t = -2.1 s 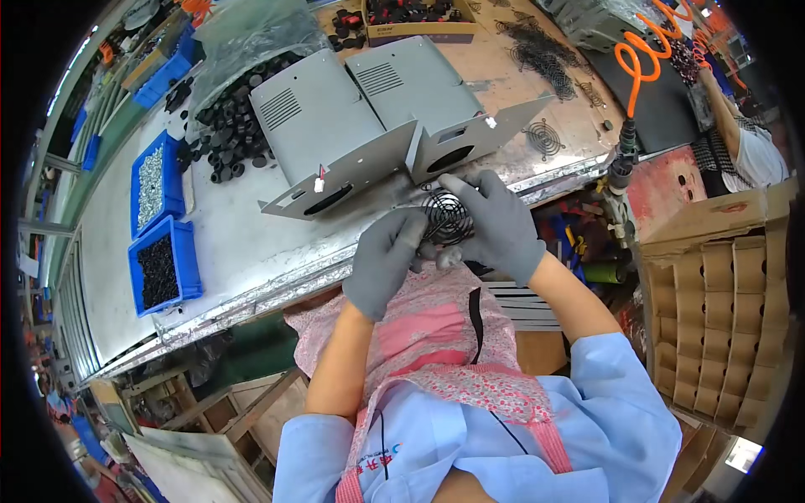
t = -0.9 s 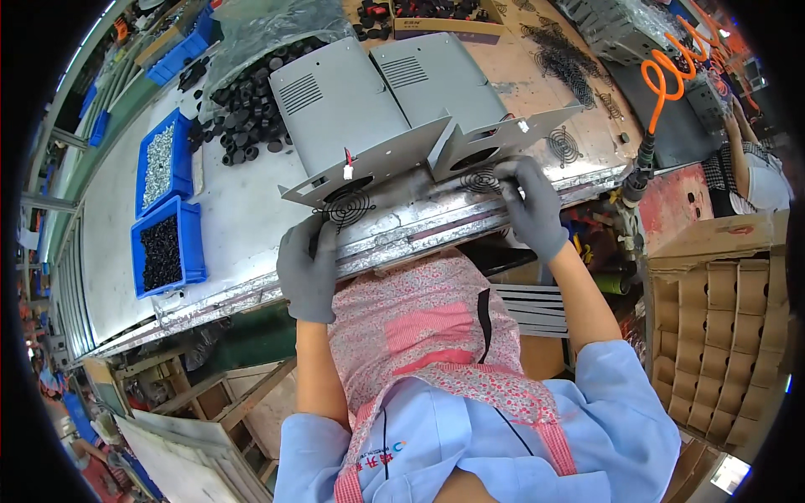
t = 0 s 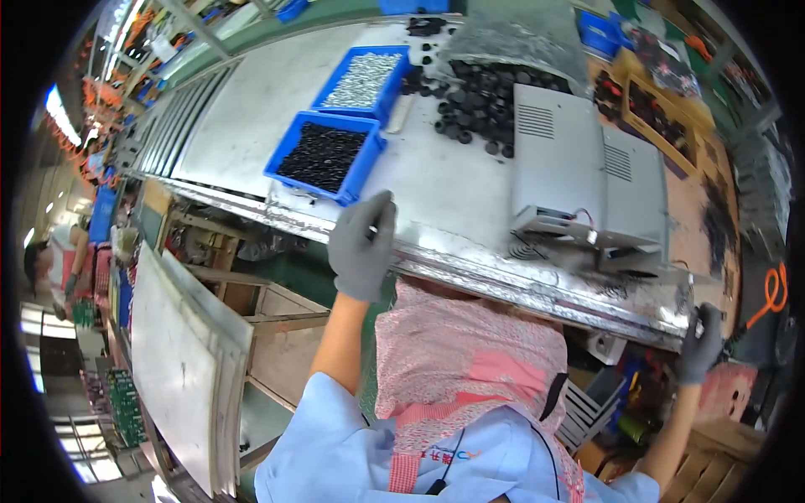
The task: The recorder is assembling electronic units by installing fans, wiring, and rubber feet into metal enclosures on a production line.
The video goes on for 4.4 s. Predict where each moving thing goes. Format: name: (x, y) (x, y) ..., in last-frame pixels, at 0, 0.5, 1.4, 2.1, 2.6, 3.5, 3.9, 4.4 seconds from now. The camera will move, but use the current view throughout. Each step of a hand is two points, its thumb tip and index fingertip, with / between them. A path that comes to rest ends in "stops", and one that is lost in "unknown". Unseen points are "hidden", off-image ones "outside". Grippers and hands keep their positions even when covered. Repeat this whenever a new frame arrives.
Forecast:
pneumatic screwdriver with orange coiled hose: hidden hidden hidden (552, 350) (528, 339) (544, 342) (570, 336) (569, 335)
handful of black screws: hidden hidden (294, 145) (328, 167) (481, 254) (496, 261) hidden hidden
left hand: (391, 209)/(386, 195) (325, 137)/(306, 132) (284, 126)/(297, 131) (317, 151)/(332, 149) (473, 224)/(487, 249) (493, 243)/(500, 252) (501, 232)/(494, 229) (505, 248)/(497, 240)
right hand: (697, 315)/(702, 308) (712, 359)/(720, 346) (707, 411)/(720, 384) (556, 391)/(571, 336) (517, 377)/(542, 321) (537, 377)/(555, 328) (560, 371)/(580, 327) (561, 367)/(581, 326)

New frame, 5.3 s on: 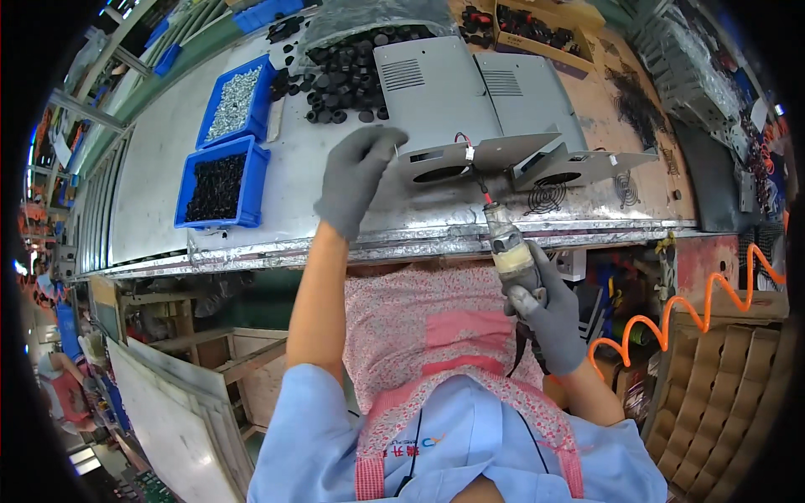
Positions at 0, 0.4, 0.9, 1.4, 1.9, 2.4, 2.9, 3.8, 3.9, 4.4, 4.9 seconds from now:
grey metal enclosure with fan: (444, 109) (439, 119) (439, 134) (435, 121) stops
pneumatic screwdriver with orange coiled hose: (513, 260) (525, 264) (528, 275) (514, 267) (511, 261) (470, 290) (469, 291) (457, 301) (458, 300) (472, 296) (479, 289)
left hand: (400, 141)/(407, 143) (463, 173)/(464, 167) (466, 178)/(469, 176) (457, 163)/(465, 164) (429, 144)/(437, 136) (373, 209)/(390, 193) (382, 219)/(389, 197) (381, 226)/(388, 198) (382, 222)/(390, 197) (432, 210)/(420, 159) (427, 210)/(425, 170)
right hand: (517, 293)/(526, 245) (529, 299)/(540, 248) (525, 301)/(538, 252) (531, 282)/(528, 238) (527, 277)/(522, 234) (483, 317)/(479, 264) (479, 318)/(477, 265) (475, 314)/(462, 274) (477, 313)/(461, 272) (483, 321)/(480, 258) (490, 316)/(490, 262)

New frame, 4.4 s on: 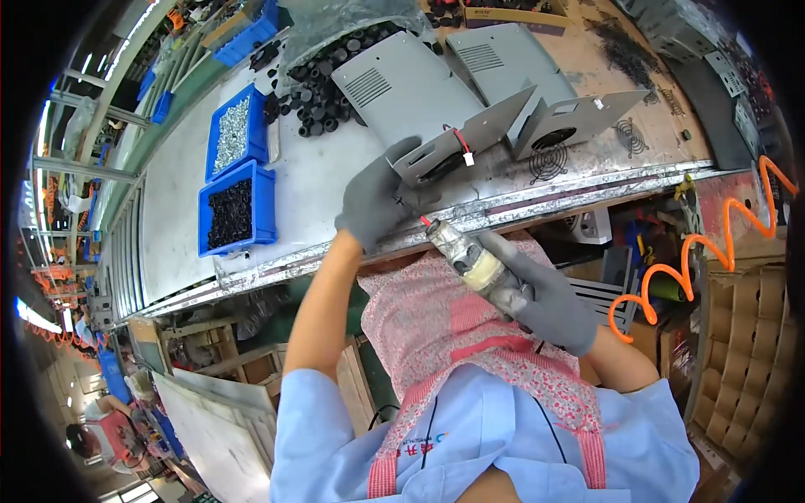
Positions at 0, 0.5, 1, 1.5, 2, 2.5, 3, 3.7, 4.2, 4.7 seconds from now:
pneumatic screwdriver with orange coiled hose: (483, 272) (491, 264) (485, 268) (478, 261) (473, 273) (466, 278) (469, 280) (477, 258) (477, 262) (473, 272)
handful of black screws: hidden hidden hidden hidden (380, 219) (401, 221) (407, 221) (395, 211) (387, 204) (386, 225)
left hand: (435, 195)/(415, 148) (433, 196)/(423, 158) (432, 193)/(425, 158) (431, 191)/(419, 164) (355, 199)/(385, 193) (377, 199)/(411, 214) (395, 202)/(418, 212) (397, 169)/(415, 181) (376, 176)/(404, 178) (375, 198)/(397, 194)
right hand: (498, 296)/(485, 232) (505, 290)/(499, 235) (506, 268)/(486, 237) (496, 268)/(484, 233) (486, 294)/(480, 242) (480, 301)/(474, 252) (487, 295)/(474, 252) (485, 272)/(484, 232) (485, 281)/(485, 237) (483, 297)/(480, 245)

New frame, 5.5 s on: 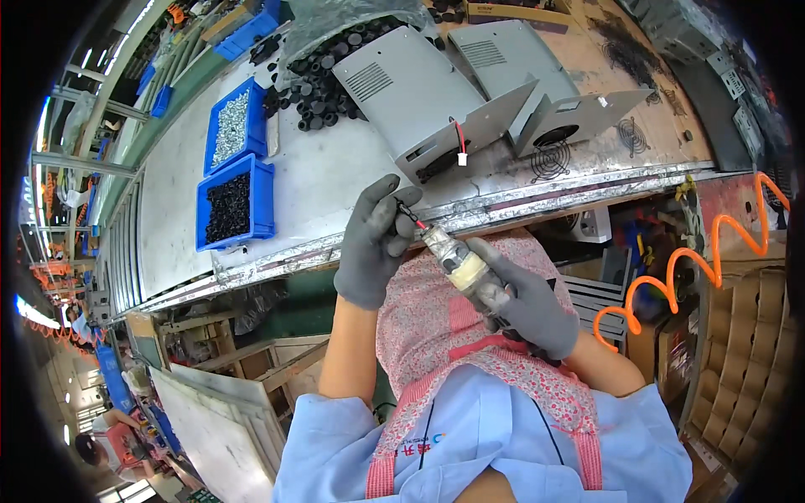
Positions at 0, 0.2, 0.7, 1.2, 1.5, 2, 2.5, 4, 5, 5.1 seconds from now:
grey metal enclosure with fan: (424, 104) (424, 104) (424, 104) (421, 103) (423, 103) (423, 103) (424, 101) (397, 85) stops
black wire fan guard: (439, 165) (439, 165) (439, 165) (436, 165) (439, 165) (436, 162) (437, 162) (381, 148) stops
pneumatic screwdriver with orange coiled hose: (467, 272) (470, 273) (479, 268) (508, 239) (505, 235) (512, 233) (520, 233) (511, 265) (596, 241) (597, 240)
handful of black screws: (398, 211) (404, 215) (417, 207) hidden hidden hidden hidden (444, 195) hidden hidden
left hand: (385, 202)/(395, 182) (396, 204)/(399, 186) (407, 209)/(414, 193) (428, 190)/(417, 159) (429, 187)/(429, 156) (425, 186)/(423, 150) (427, 186)/(425, 159) (428, 174)/(448, 187) (534, 169)/(519, 165) (535, 169)/(522, 166)
right hand: (481, 294)/(473, 245) (482, 295)/(479, 242) (492, 290)/(487, 241) (518, 254)/(516, 215) (514, 246)/(511, 210) (526, 252)/(519, 205) (552, 225)/(510, 208) (523, 289)/(517, 234) (606, 251)/(604, 218) (607, 251)/(603, 219)

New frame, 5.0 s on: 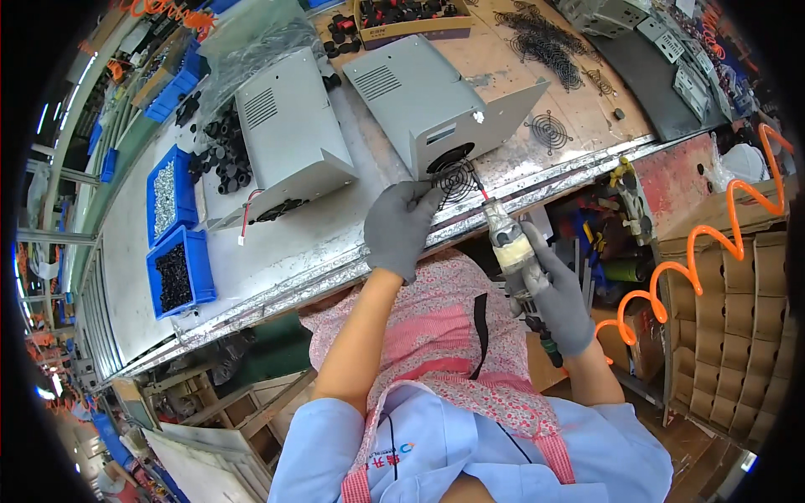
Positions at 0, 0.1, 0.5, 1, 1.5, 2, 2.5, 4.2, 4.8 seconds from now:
black wire fan guard: (454, 182) (453, 183) (453, 184) (454, 172) (456, 160) hidden hidden (459, 157) (459, 157)
pneumatic screwdriver with orange coiled hose: (514, 255) (515, 255) (522, 256) (526, 244) (530, 229) (547, 227) (556, 218) (468, 275) (470, 274)
left hand: (438, 193)/(426, 191) (439, 194)/(428, 192) (435, 206)/(426, 201) (433, 195)/(430, 186) (449, 134)/(452, 121) (474, 142)/(470, 146) (467, 135)/(470, 140) (372, 202)/(391, 194) (393, 203)/(401, 187)
right hand: (525, 266)/(522, 228) (525, 265)/(522, 229) (532, 270)/(530, 230) (534, 256)/(534, 215) (538, 245)/(541, 202) (556, 242)/(557, 203) (560, 240)/(564, 194) (482, 294)/(471, 248) (491, 289)/(473, 245)

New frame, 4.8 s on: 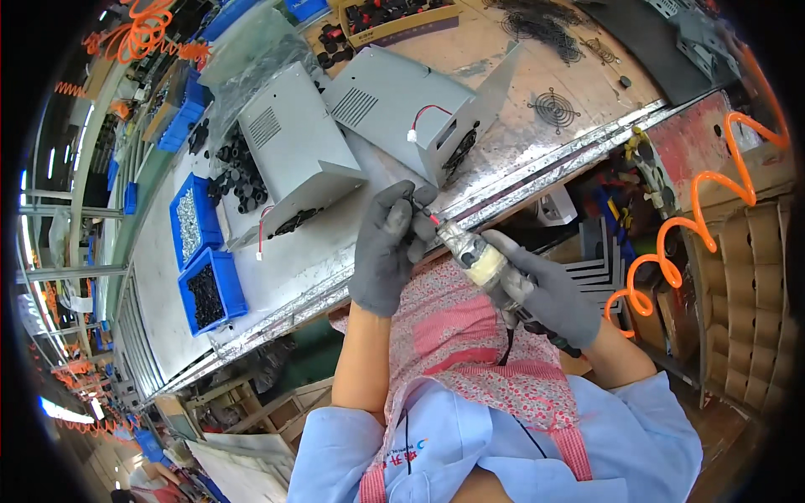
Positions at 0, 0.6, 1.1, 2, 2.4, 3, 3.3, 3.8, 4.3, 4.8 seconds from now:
pneumatic screwdriver with orange coiled hose: (485, 267) (489, 267) (491, 269) (498, 277) (517, 264) (512, 258) (512, 252) (503, 260) (493, 270) (491, 271)
handful of black screws: (414, 206) (413, 207) (413, 216) hidden hidden hidden hidden (392, 206) (409, 219) (410, 214)
left hand: (400, 204)/(410, 187) (398, 200)/(413, 191) (403, 194)/(413, 203) (467, 178)/(452, 148) (459, 180)/(442, 148) (451, 187)/(442, 160) (451, 189)/(440, 164) (371, 186)/(395, 180) (389, 215)/(411, 191) (389, 205)/(410, 197)
right hand: (508, 281)/(487, 236) (506, 285)/(487, 239) (505, 291)/(491, 240) (517, 301)/(497, 243) (534, 284)/(519, 233) (540, 250)/(507, 232) (551, 237)/(504, 225) (518, 277)/(507, 231) (510, 288)/(495, 238) (508, 290)/(494, 239)

